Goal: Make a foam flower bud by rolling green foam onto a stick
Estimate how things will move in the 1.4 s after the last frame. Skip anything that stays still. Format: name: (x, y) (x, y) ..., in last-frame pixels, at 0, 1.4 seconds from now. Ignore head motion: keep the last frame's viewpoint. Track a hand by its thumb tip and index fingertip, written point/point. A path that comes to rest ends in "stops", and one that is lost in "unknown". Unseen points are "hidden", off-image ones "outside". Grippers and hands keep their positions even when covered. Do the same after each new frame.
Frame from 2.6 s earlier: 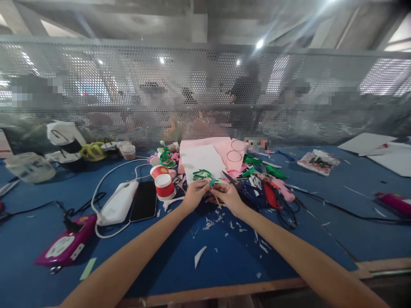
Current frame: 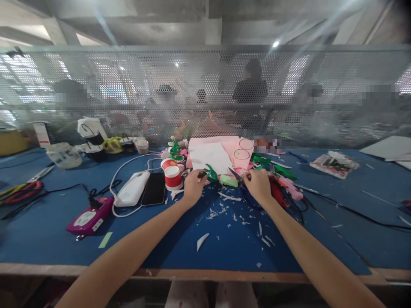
small teal-green foam piece: (207, 173) (222, 189)
left hand: (205, 177)/(205, 172) (220, 188)/(217, 192)
right hand: (245, 174)/(246, 178) (225, 181)/(222, 185)

